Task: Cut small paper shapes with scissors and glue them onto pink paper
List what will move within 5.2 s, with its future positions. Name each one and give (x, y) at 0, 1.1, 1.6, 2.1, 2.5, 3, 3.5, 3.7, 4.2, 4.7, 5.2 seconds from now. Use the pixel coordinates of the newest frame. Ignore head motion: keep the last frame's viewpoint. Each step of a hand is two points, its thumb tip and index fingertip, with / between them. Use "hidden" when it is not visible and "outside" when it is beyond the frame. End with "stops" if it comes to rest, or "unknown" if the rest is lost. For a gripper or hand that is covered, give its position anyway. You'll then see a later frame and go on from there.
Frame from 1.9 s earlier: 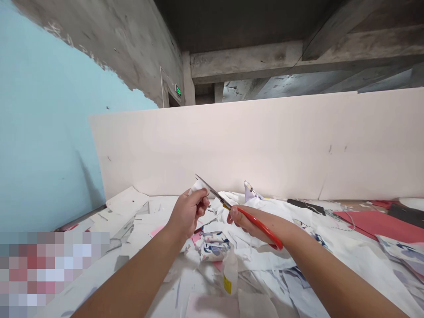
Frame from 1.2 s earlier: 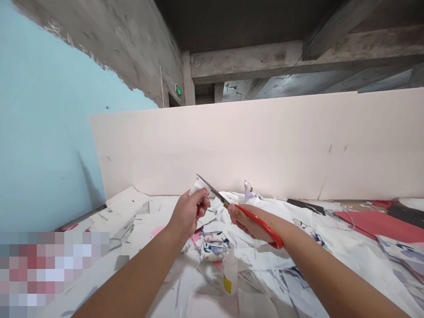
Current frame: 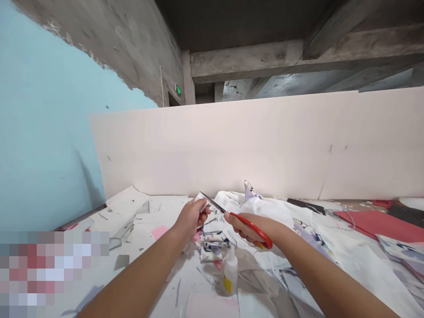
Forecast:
red and yellow handled scissors: (235, 218) (237, 217) (236, 216) (234, 213) stops
small white paper piece: (201, 199) (205, 204) (205, 204) (205, 202) (210, 202) (202, 196) stops
left hand: (208, 200)/(205, 205) (211, 201)/(208, 208) (211, 202)/(208, 208) (210, 203)/(208, 208) (214, 203)/(213, 212) (207, 199)/(207, 206) stops

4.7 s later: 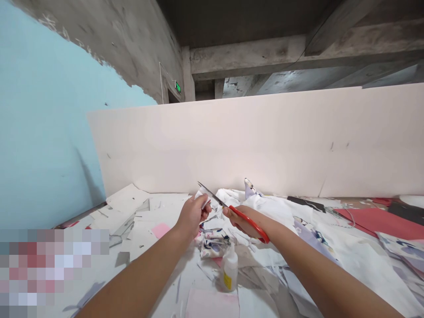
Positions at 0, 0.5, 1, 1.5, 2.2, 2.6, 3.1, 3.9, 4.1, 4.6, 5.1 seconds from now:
red and yellow handled scissors: (232, 210) (232, 210) (233, 211) (239, 195) (240, 194) (239, 195) (239, 204) (231, 212) stops
small white paper piece: (202, 194) (202, 194) (202, 193) (219, 203) (219, 205) (208, 200) (205, 193) stops
left hand: (209, 196)/(207, 202) (209, 195)/(207, 202) (207, 195)/(206, 202) (222, 206)/(221, 213) (222, 207)/(222, 214) (215, 201)/(213, 209) (208, 194)/(205, 201) (207, 192)/(204, 198) (208, 192)/(205, 200) stops
right hand: (220, 208)/(238, 226) (221, 209)/(238, 227) (221, 212)/(239, 227) (220, 202)/(232, 206) (223, 205)/(235, 205) (231, 191)/(230, 206) (228, 206)/(233, 214) (220, 207)/(226, 227) (221, 205)/(226, 225) (219, 207)/(228, 226) (217, 206)/(234, 227)

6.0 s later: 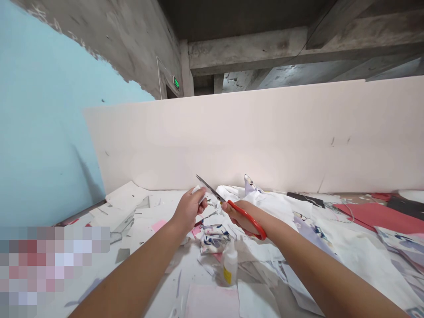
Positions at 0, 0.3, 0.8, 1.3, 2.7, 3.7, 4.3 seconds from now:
red and yellow handled scissors: (230, 205) (233, 201) (235, 217) (235, 200) (231, 208) hidden (231, 208)
small white paper piece: (199, 191) (203, 191) (212, 202) (205, 193) (197, 186) stops
left hand: (205, 189)/(203, 195) (207, 191)/(205, 197) (213, 198)/(218, 201) (207, 192)/(207, 197) (202, 187)/(200, 192) stops
right hand: (219, 203)/(236, 222) (222, 200)/(234, 214) (226, 223)/(242, 223) (225, 204)/(230, 213) (223, 203)/(230, 225) unknown

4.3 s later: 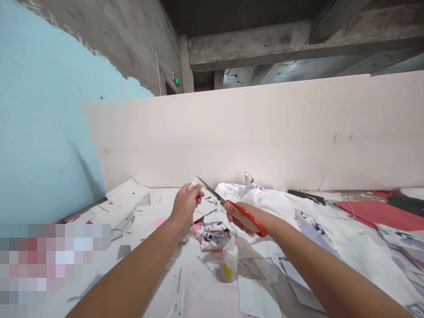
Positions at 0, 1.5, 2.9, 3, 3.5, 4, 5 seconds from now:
red and yellow handled scissors: (231, 205) (229, 206) (237, 225) stops
small white paper piece: (196, 184) (196, 184) (220, 206) (218, 206) (201, 291) (202, 303) (202, 297)
left hand: (202, 185)/(200, 190) (201, 185)/(198, 190) (217, 209)/(215, 207) (213, 207)/(212, 204) (200, 281)/(201, 262) (198, 301)/(203, 280) (199, 295)/(204, 285)
right hand: (224, 200)/(233, 222) (220, 208)/(238, 223) (223, 201)/(228, 208) (224, 199)/(228, 206) (226, 226)/(235, 233) outside outside

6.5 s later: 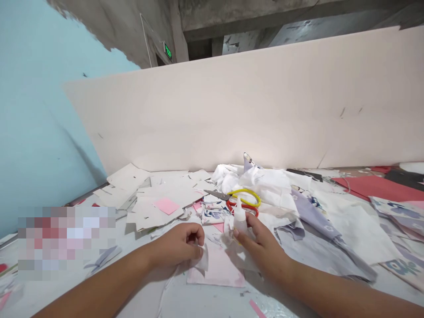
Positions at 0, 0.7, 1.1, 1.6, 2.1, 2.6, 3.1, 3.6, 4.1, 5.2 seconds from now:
small white paper piece: (201, 257) (218, 254) (222, 237) (219, 242) (214, 235) (213, 235) (214, 236) (212, 235) stops
small glue bottle with yellow label: (240, 222) (238, 239) (243, 228) (245, 230) (243, 222) (250, 230) (243, 224) (230, 217) stops
left hand: (199, 254)/(199, 248) (214, 246)/(213, 259) (215, 226)/(224, 227) (217, 236)/(213, 238) (213, 232)/(205, 230) (205, 225)/(207, 228) (208, 239)/(208, 236) (207, 242)/(207, 235) stops
right hand: (236, 228)/(233, 217) (228, 251)/(226, 233) (231, 238)/(233, 227) (240, 241)/(247, 227) (236, 235)/(237, 216) (242, 228)/(239, 213) (232, 224)/(237, 219) (220, 216)/(226, 219) stops

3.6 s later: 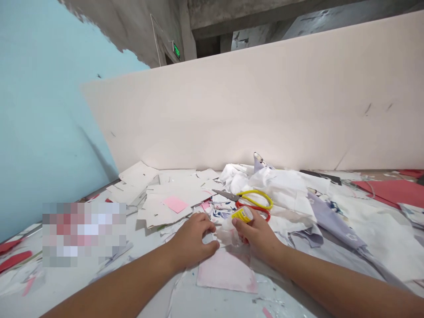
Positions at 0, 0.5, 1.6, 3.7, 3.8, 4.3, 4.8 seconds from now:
small white paper piece: (222, 236) (221, 235) (221, 234) (218, 234) (218, 235) (217, 234) (210, 228)
small glue bottle with yellow label: (241, 218) (238, 220) (238, 219) hidden (227, 209) (217, 208) (213, 208)
left hand: (217, 244)/(217, 236) (217, 243)/(217, 236) (217, 244)/(216, 235) (216, 245)/(215, 235) (216, 245)/(216, 235) (215, 241)/(212, 238) (209, 209)/(212, 206)

